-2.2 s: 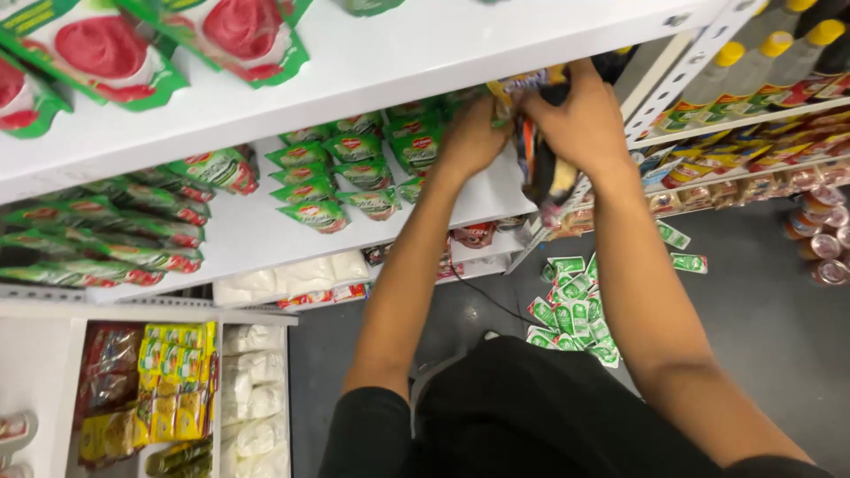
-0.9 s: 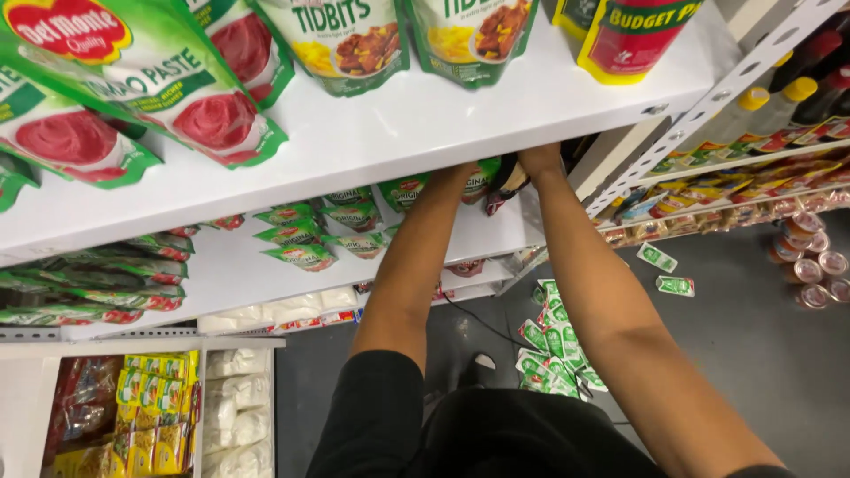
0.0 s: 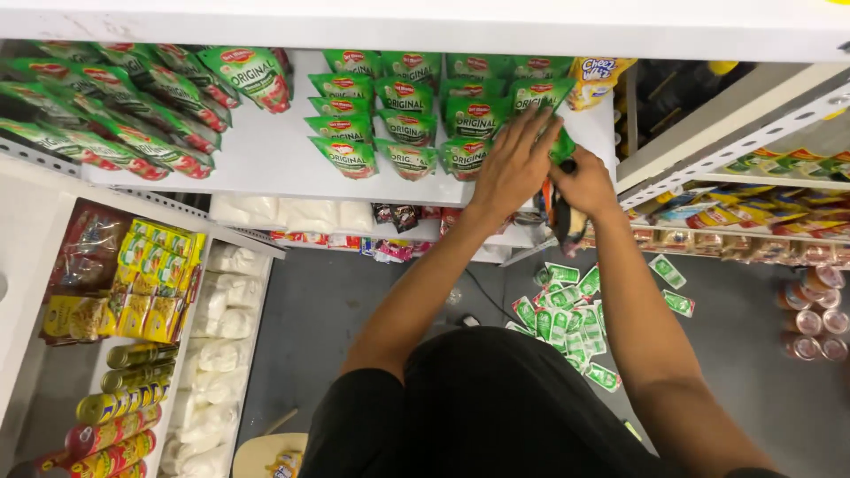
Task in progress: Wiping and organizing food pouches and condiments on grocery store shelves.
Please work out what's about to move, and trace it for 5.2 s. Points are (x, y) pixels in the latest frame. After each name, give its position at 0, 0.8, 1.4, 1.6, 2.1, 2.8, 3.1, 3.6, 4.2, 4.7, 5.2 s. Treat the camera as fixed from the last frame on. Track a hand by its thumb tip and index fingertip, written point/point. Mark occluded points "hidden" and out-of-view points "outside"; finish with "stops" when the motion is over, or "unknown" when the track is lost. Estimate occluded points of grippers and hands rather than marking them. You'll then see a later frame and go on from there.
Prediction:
red and multicolored patterned cloth: (560, 212) (604, 224) (430, 399) (379, 466) outside outside (343, 459) (283, 401) (426, 340) (451, 322) (469, 379)
yellow Cheez Whiz pouch: hidden hidden outside outside outside outside outside (293, 366) (457, 393) (428, 385) (455, 437)
left hand: (546, 145)/(563, 116) (519, 184)/(538, 168) outside outside outside outside outside (285, 389)/(304, 370) (409, 322)/(394, 282) (434, 390)/(436, 325) (465, 430)/(444, 438)
right hand: (544, 166)/(554, 151) (618, 182)/(668, 131) (400, 375)/(389, 355) (360, 451)/(350, 436) outside outside (343, 444)/(338, 439) (375, 464)/(311, 424) (428, 381)/(425, 289) (453, 311)/(464, 322) (460, 382)/(474, 378)

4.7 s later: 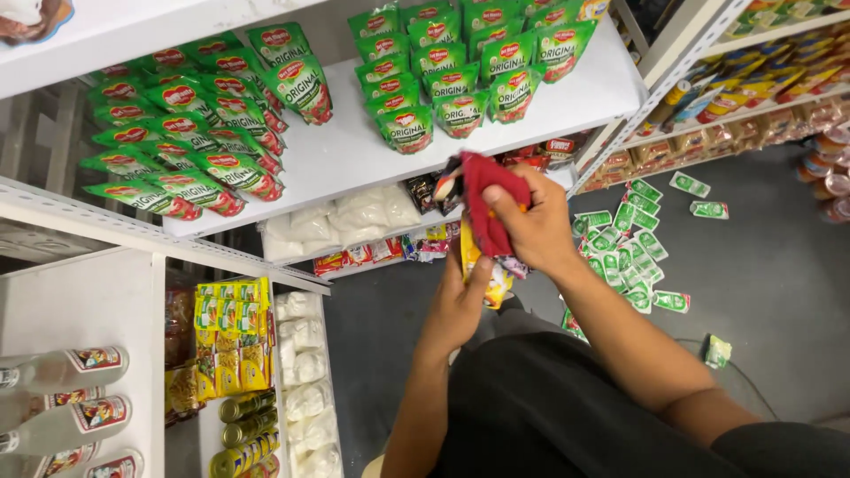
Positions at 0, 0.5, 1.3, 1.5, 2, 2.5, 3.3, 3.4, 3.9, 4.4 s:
red and multicolored patterned cloth: (486, 202) (512, 236) (620, 218) (679, 195) (708, 117) (732, 110) (623, 146) (622, 173) (555, 248) (591, 221)
yellow Cheez Whiz pouch: (483, 270) (515, 302) (605, 276) (659, 253) (687, 182) (707, 195) (556, 253) (545, 254) (540, 295) (571, 273)
left hand: (490, 259)/(474, 231) (521, 286)/(508, 312) (624, 279)/(608, 282) (683, 261)/(664, 265) (716, 199)/(701, 204) (727, 216)/(712, 224) (558, 272)/(560, 272) (546, 273)/(551, 271) (561, 296)/(553, 286) (586, 271)/(580, 265)
right hand: (485, 191)/(495, 200) (506, 240)/(515, 236) (613, 229)/(616, 219) (659, 182)/(675, 197) (721, 119)/(709, 123) (762, 78)/(732, 107) (665, 136)/(647, 124) (654, 187)/(607, 130) (549, 204)/(565, 228) (575, 190)/(586, 201)

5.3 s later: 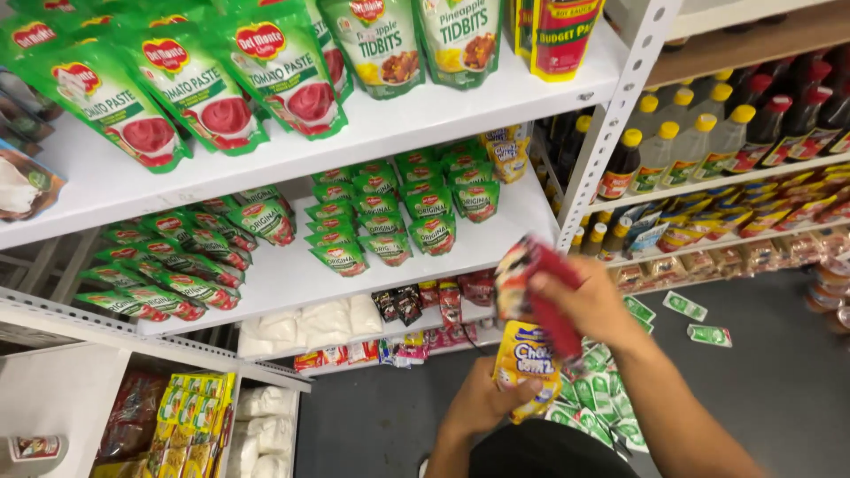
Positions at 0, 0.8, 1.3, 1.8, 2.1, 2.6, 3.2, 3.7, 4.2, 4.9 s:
red and multicolored patterned cloth: (538, 295) (537, 305) (492, 326) (493, 294) (395, 357) (355, 370) (418, 330) (465, 307) (448, 377) (461, 363)
yellow Cheez Whiz pouch: (527, 368) (530, 364) (489, 380) (413, 333) (365, 305) (339, 319) (387, 335) (360, 311) (357, 301) (367, 313)
left hand: (532, 390)/(539, 381) (545, 371)/(543, 370) (500, 381)/(499, 387) (411, 340)/(413, 321) (351, 329)/(367, 304) (327, 343)/(346, 317) (379, 336)/(391, 310) (362, 318)/(362, 286) (378, 300)/(378, 287) (350, 338)/(374, 284)
right hand: (539, 286)/(532, 283) (524, 294)/(521, 294) (482, 317)/(487, 326) (515, 266)/(511, 252) (386, 336)/(374, 314) (354, 361)/(333, 330) (407, 291)/(409, 281) (455, 325)/(485, 281) (432, 370)/(422, 341) (454, 330)/(452, 308)

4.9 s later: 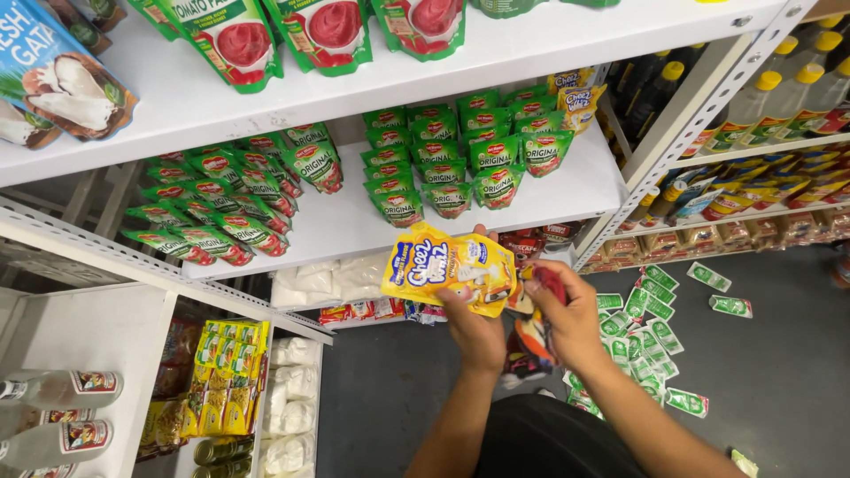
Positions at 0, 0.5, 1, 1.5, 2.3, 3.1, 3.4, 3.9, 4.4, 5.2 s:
red and multicolored patterned cloth: (535, 323) (580, 273) (449, 269) (454, 283) (439, 309) (508, 308) (575, 310) (645, 257) (684, 261) (445, 248)
yellow Cheez Whiz pouch: (449, 270) (453, 262) (443, 275) (432, 289) (431, 309) (492, 255) (535, 262) (599, 250) (593, 255) (455, 289)
left hand: (437, 293)/(450, 241) (449, 261)/(444, 235) (444, 284)/(457, 252) (451, 310)/(429, 274) (397, 282)/(446, 257) (475, 262)/(512, 230) (506, 243)/(547, 219) (641, 249)/(614, 212) (554, 236)/(590, 206) (431, 276)/(455, 243)
right hand: (528, 289)/(525, 267) (598, 265)/(596, 239) (458, 284)/(437, 235) (450, 289)/(448, 238) (434, 317)/(427, 268) (496, 326)/(485, 270) (582, 320)/(566, 284) (639, 272)/(632, 216) (700, 261)/(671, 221) (469, 272)/(429, 225)

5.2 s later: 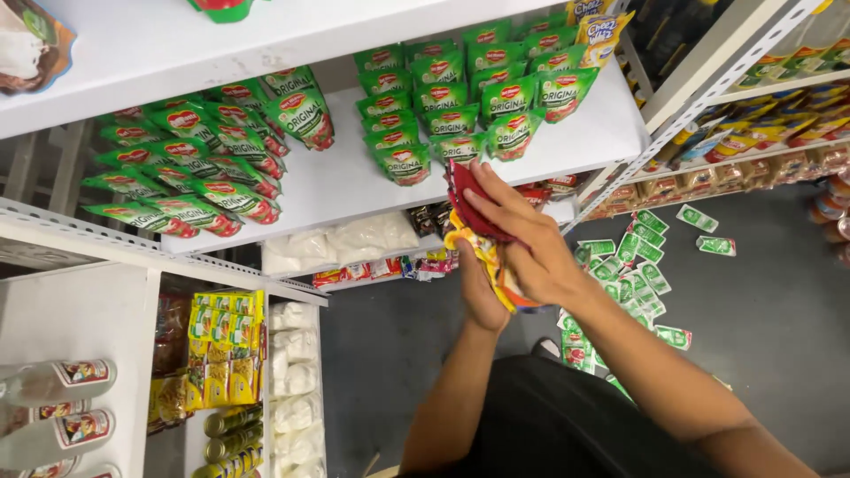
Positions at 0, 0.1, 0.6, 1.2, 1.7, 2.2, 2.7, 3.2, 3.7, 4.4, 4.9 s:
red and multicolored patterned cloth: (483, 219) (469, 235) (463, 307) (526, 322) (709, 279) (756, 191) (718, 231) (684, 116) (710, 83) (644, 117) (626, 219)
yellow Cheez Whiz pouch: (481, 259) (464, 251) (449, 229) (470, 229) (582, 220) (604, 209) (580, 206) (620, 92) (626, 68) (624, 65) (604, 75)
left hand: (455, 247)/(478, 208) (433, 245)/(455, 210) (387, 229)/(417, 187) (447, 219)/(462, 185) (662, 207)/(593, 168) (679, 194)/(680, 184) (615, 182)/(622, 183) (622, 77)/(622, 77) (667, 7)/(658, 5) (680, 5)/(666, 9) (485, 267)/(491, 281)
right hand: (510, 246)/(465, 192) (497, 266)/(449, 213) (489, 315)/(443, 299) (520, 292)/(510, 236) (681, 249)/(667, 226) (747, 196)/(746, 140) (686, 193)/(707, 126) (681, 57)/(705, 51) (680, 18)/(690, 23) (647, 65)/(665, 38) (599, 177)/(589, 180)

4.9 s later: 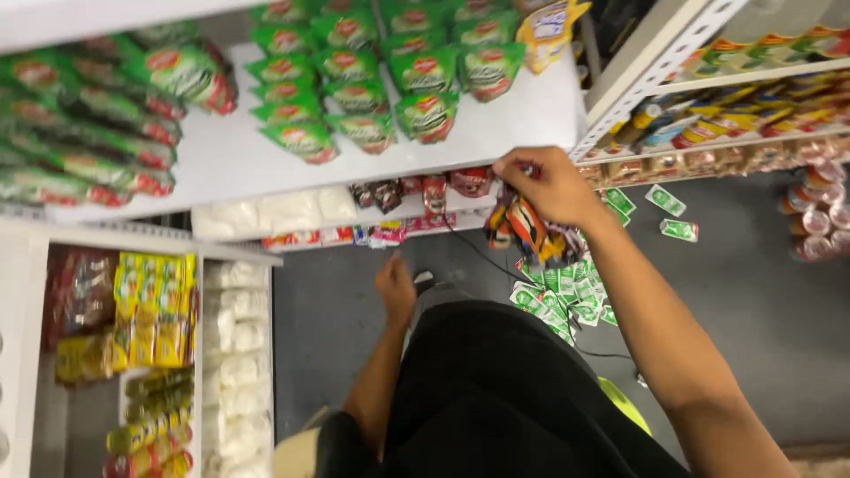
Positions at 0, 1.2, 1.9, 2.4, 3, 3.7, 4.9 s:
red and multicolored patterned cloth: (531, 223) outside outside outside (392, 437) (501, 440) (428, 371)
yellow Cheez Whiz pouch: hidden outside outside outside outside (457, 316) (339, 342)
left hand: (398, 258)/(405, 273) outside outside outside outside (442, 356)/(489, 310) (314, 325)/(312, 245)
right hand: (506, 173)/(496, 174) outside outside outside (364, 407)/(339, 390) (529, 423)/(498, 368) (432, 332)/(431, 316)

